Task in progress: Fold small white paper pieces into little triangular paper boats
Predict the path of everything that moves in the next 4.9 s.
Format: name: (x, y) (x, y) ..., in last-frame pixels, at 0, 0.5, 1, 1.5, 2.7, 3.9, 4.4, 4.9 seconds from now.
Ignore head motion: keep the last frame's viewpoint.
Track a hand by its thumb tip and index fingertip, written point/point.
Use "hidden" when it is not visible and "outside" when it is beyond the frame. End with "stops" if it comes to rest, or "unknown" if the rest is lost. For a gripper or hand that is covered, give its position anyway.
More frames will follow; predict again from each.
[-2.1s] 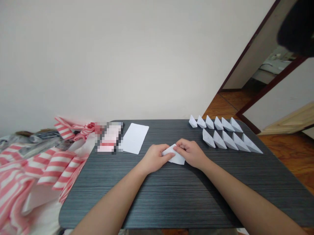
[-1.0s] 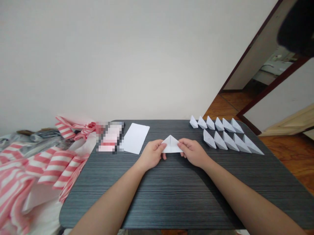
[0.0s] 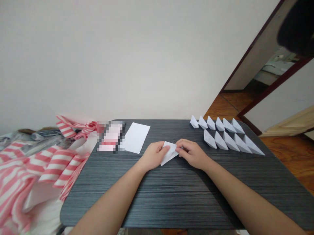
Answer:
white paper folded into a triangle: (170, 152) (171, 149) (171, 149) (172, 149) (170, 151) (171, 148) stops
left hand: (169, 146)/(169, 153) (173, 152)/(172, 141) (168, 147)/(173, 145) (172, 151)/(175, 145) (170, 150)/(170, 152) (170, 147)/(169, 151) (167, 143)/(168, 146) (169, 144)/(169, 146)
right hand: (178, 150)/(178, 153) (179, 145)/(179, 148) (177, 148)/(176, 142) (177, 150)/(173, 143) (178, 148)/(176, 151) (179, 146)/(179, 150) (181, 142)/(182, 147) (180, 144)/(181, 149)

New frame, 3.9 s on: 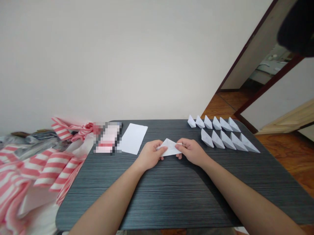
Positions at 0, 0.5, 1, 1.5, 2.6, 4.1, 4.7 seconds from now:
right hand: (176, 146)/(177, 150) (179, 142)/(179, 147) (178, 144)/(178, 149) (181, 141)/(179, 141) (178, 143)/(176, 144) (177, 146)/(178, 153) (176, 145)/(179, 153)

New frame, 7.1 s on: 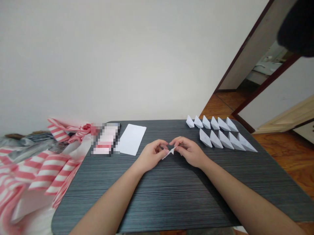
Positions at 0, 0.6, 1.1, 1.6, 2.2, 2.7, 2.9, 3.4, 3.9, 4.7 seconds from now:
left hand: (168, 152)/(169, 146) (165, 147)/(166, 153) (162, 142)/(166, 150) (166, 147)/(168, 152) (164, 145)/(168, 153) (166, 146)/(168, 154) (167, 149)/(167, 155) (165, 147)/(167, 151) (165, 146)/(168, 149) (166, 147)/(165, 153)
right hand: (176, 148)/(176, 148) (177, 144)/(173, 142) (177, 146)/(173, 146) (179, 142)/(175, 142) (178, 143)/(175, 143) (178, 143)/(174, 143) (178, 144)/(175, 144) (177, 145)/(175, 146) (176, 146)/(175, 145) (176, 147)/(173, 149)

